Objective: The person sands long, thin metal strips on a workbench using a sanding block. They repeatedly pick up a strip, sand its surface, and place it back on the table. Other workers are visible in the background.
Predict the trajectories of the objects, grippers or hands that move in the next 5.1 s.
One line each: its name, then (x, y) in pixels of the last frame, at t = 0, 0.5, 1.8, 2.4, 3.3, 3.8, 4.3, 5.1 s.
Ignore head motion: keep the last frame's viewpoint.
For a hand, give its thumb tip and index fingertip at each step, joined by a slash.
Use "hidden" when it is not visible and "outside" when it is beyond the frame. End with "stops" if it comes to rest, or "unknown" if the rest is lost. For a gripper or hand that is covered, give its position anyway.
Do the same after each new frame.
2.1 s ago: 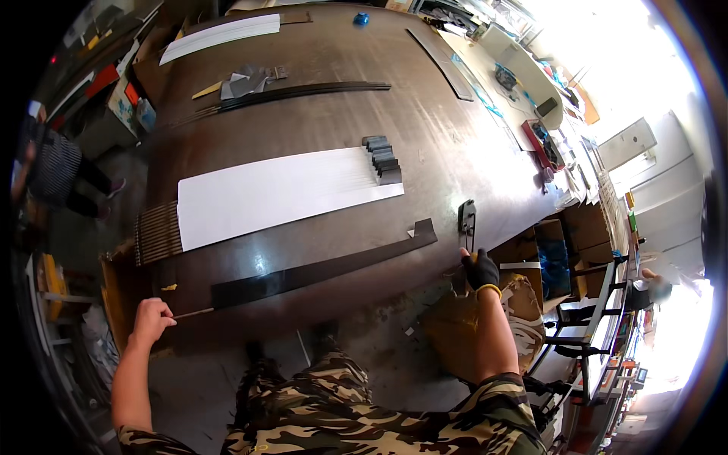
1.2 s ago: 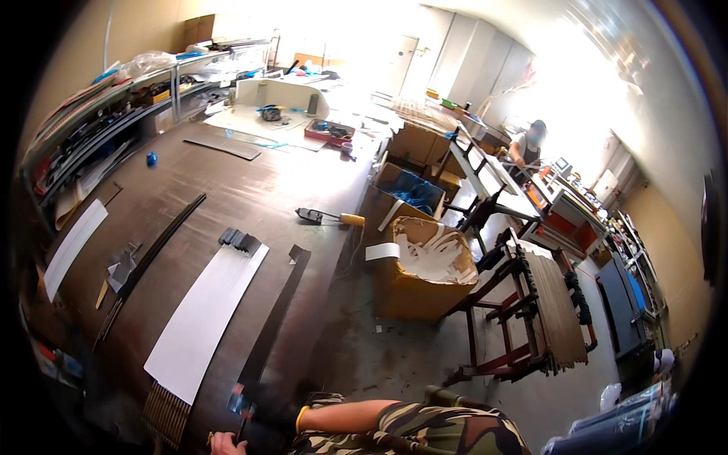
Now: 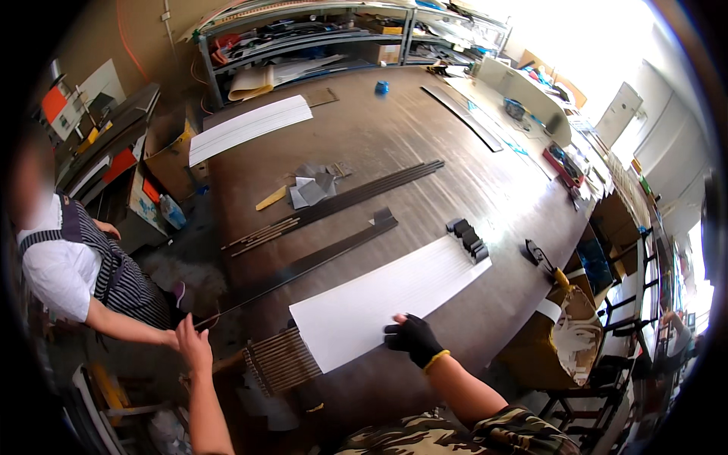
small iron with yellow handle: (547, 264) (547, 264) (547, 264) (547, 264) (547, 264) (511, 330) (461, 372) (493, 348)
metal rod with black strip: hidden (390, 329) (415, 378) (419, 381) (398, 350) (417, 357) stops
white backing paper strip: hidden hidden (433, 363) (445, 352) hidden hidden hidden hidden
left hand: (202, 331)/(189, 316) (260, 385)/(269, 391) (337, 417)/(335, 419) (338, 418)/(336, 418) (309, 431)/(307, 427) (317, 426)/(316, 424) stops
right hand: (398, 315)/(394, 319) (408, 319)/(404, 330) (366, 405)/(370, 396) (412, 355)/(416, 355) (554, 289)/(569, 272) (509, 351)/(514, 345) (469, 384)/(478, 374) (497, 361)/(499, 356)

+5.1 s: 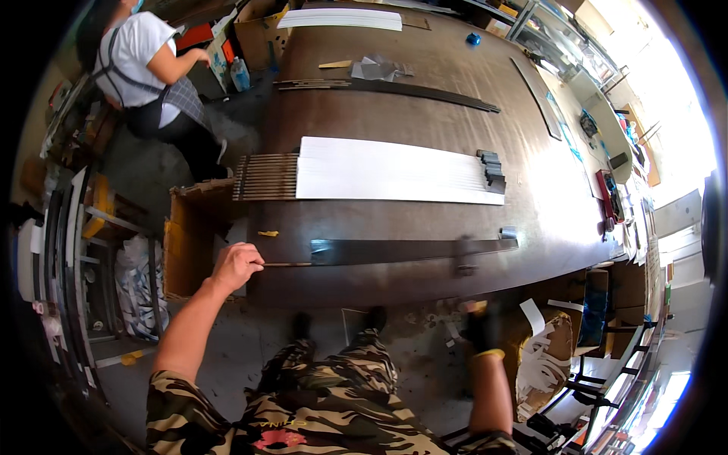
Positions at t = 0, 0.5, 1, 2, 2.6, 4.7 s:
small iron with yellow handle: (470, 276) (340, 302) (414, 276) (542, 239) stops
metal rod with black strip: (387, 251) (392, 249) (387, 250) (392, 255) (391, 252) (336, 134)
left hand: (260, 267)/(258, 264) (258, 267)/(257, 261) (259, 269)/(257, 260) (254, 263)/(256, 262) (290, 262)/(285, 259) (240, 259)/(243, 270)
right hand: (466, 304)/(471, 302) (356, 320)/(362, 312) (415, 312)/(419, 305) (430, 277)/(461, 248) (385, 278)/(397, 268) (405, 264)/(415, 273)

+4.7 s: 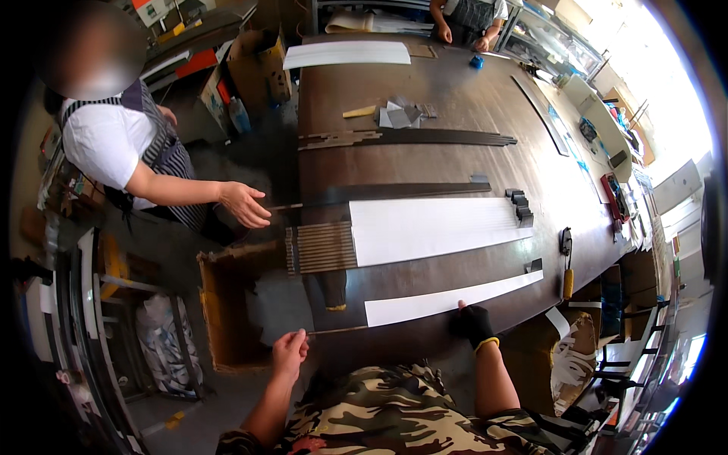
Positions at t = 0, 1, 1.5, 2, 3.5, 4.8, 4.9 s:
small iron with yellow handle: (568, 263) (568, 263) (568, 263) (568, 263) (568, 263) (552, 291) (564, 288)
metal rod with black strip: (432, 308) (448, 313) (451, 311) (444, 312) (430, 296) (444, 301) (449, 299)
white backing paper strip: (454, 299) (465, 305) (471, 303) (466, 303) hidden hidden hidden
left hand: (301, 329)/(305, 339) (346, 334)/(343, 333) (340, 334)/(337, 333) (345, 333)/(341, 331) (322, 336)/(320, 332) stops
right hand: (454, 307)/(462, 312) (380, 325)/(381, 322) (365, 328)/(363, 316) (377, 321)/(384, 313) (574, 305)/(583, 301) (545, 303)/(546, 309) (553, 297)/(555, 303)

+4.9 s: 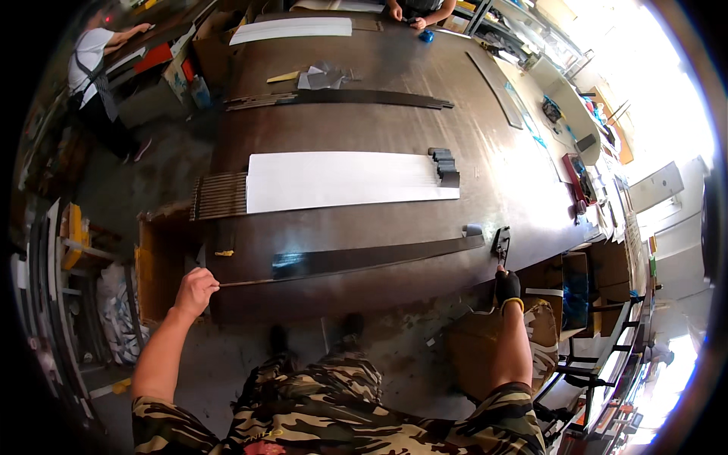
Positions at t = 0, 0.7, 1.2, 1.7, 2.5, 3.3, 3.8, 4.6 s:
small iron with yellow handle: (502, 257) (436, 273) (291, 295) (500, 264) (495, 249) (511, 235) stops
metal rod with black strip: (355, 259) (347, 261) (353, 258) (349, 262) (358, 262) (351, 259) (378, 260) (296, 142)
left hand: (216, 289)/(214, 287) (217, 290)/(216, 285) (221, 290)/(218, 283) (220, 293)/(215, 286) (213, 298)/(208, 290) (221, 293)/(223, 296) (259, 281)/(257, 282) (185, 172)/(188, 168)
right hand: (492, 269)/(496, 276) (437, 294)/(441, 300) (319, 325)/(330, 314) (484, 277)/(488, 279) (489, 267)/(494, 275) (244, 325)/(242, 285) (417, 256)/(415, 258) (337, 144)/(334, 150)

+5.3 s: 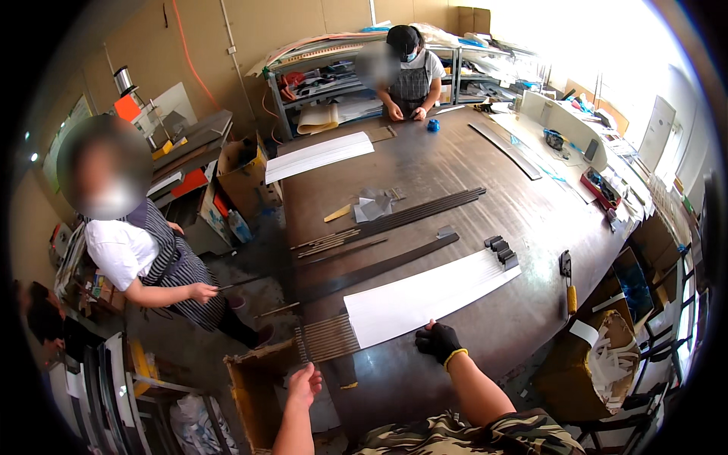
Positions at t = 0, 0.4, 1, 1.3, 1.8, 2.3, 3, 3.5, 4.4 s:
metal rod with black strip: (421, 324) (418, 324) (441, 360) (439, 363) (451, 354) (454, 351) (447, 357) stops
left hand: (310, 365)/(314, 370) (303, 360)/(307, 366) (320, 408)/(322, 412) (323, 409)/(317, 406) (363, 402)/(359, 400) (364, 399)/(361, 399) (367, 397)/(364, 398) (365, 398)/(362, 398) (358, 404)/(355, 402)
right hand: (430, 321)/(427, 329) (432, 316)/(426, 324) (453, 356)/(454, 364) (441, 359)/(450, 350) (383, 391)/(384, 384) (391, 384)/(393, 380) (395, 380)/(399, 374) (393, 385)/(399, 376) (434, 342)/(435, 347)

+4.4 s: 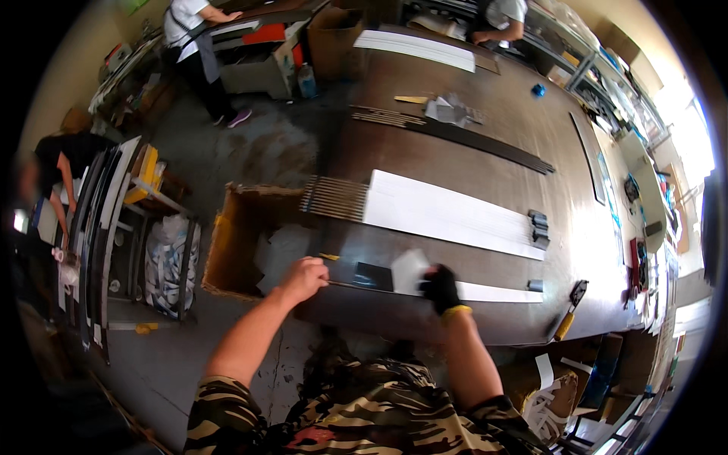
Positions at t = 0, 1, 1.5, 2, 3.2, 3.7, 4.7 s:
small iron with yellow handle: (572, 309) (568, 301) (504, 319) (472, 313) (476, 307) (557, 317) (579, 296)
metal rod with black strip: (432, 290) (449, 282) (440, 283) (436, 283) (441, 281) (441, 283) (443, 287)
left hand: (326, 283)/(324, 279) (308, 279)/(310, 267) (314, 276)/(312, 273) (307, 279)/(304, 276) (306, 278)/(303, 272) (305, 279)/(301, 269) (297, 280)/(295, 271)
right hand: (432, 266)/(429, 272) (551, 310)/(566, 317) (493, 338)/(501, 342) (465, 341)/(476, 339) (462, 336)/(467, 329) (548, 327)/(549, 336) (550, 305)/(569, 298)

